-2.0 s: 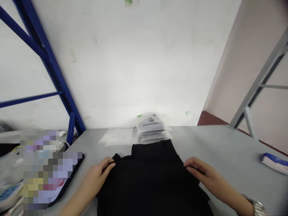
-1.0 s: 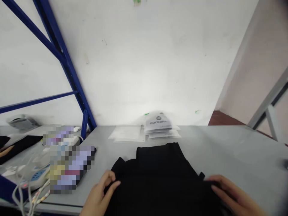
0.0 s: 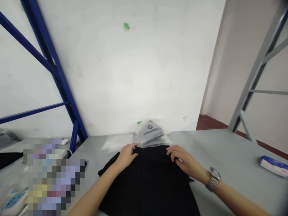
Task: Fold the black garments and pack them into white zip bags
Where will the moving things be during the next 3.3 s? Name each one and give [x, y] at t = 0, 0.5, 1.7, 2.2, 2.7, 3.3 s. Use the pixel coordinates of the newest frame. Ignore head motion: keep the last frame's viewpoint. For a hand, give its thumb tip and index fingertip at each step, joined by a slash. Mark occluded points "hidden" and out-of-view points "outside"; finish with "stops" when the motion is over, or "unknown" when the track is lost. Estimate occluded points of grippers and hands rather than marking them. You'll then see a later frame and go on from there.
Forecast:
black garment: [148, 179] [145, 188] [146, 192] [144, 194] [140, 193] [135, 173]
left hand: [139, 151]/[138, 146] [111, 171]/[103, 168] [129, 187]/[126, 189] [133, 202]/[131, 182] [133, 203]/[134, 176] [137, 175]/[131, 163]
right hand: [178, 158]/[174, 164] [177, 177]/[174, 164] [175, 172]/[174, 171] [165, 177]/[171, 174] [154, 180]/[158, 175] [136, 194]/[135, 168]

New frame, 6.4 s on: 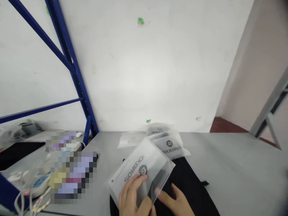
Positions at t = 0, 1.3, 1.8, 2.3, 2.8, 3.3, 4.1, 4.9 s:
white ROCKBROS zip bag: hidden hidden [162, 177] [163, 150] [162, 123] [160, 127] [146, 132] [163, 124]

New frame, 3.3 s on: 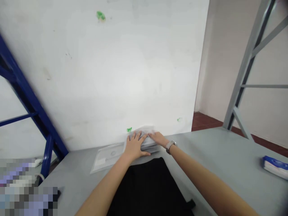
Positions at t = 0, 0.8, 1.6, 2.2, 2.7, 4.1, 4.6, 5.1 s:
black garment: [148, 189] [148, 189] [148, 189] [148, 189] outside outside outside outside
white ROCKBROS zip bag: [142, 136] [125, 145] [145, 132] [141, 133] stops
left hand: [147, 148]/[146, 134] [119, 153]/[115, 147] [135, 139]/[132, 133] outside outside outside outside/[105, 215] outside/[119, 209]
right hand: [148, 132]/[149, 131] [156, 153]/[152, 149] [158, 129]/[159, 127] [159, 211]/[148, 199] unknown

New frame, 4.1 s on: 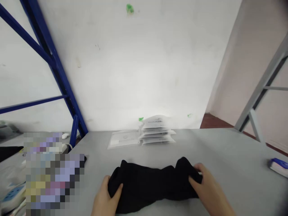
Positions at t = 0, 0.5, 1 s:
black garment: [152, 183] [146, 183] [146, 187]
left hand: [120, 180]/[115, 178] [125, 178]/[122, 177] [134, 182]/[133, 174]
right hand: [190, 174]/[189, 173] [173, 176]/[178, 180] [159, 174]/[155, 173]

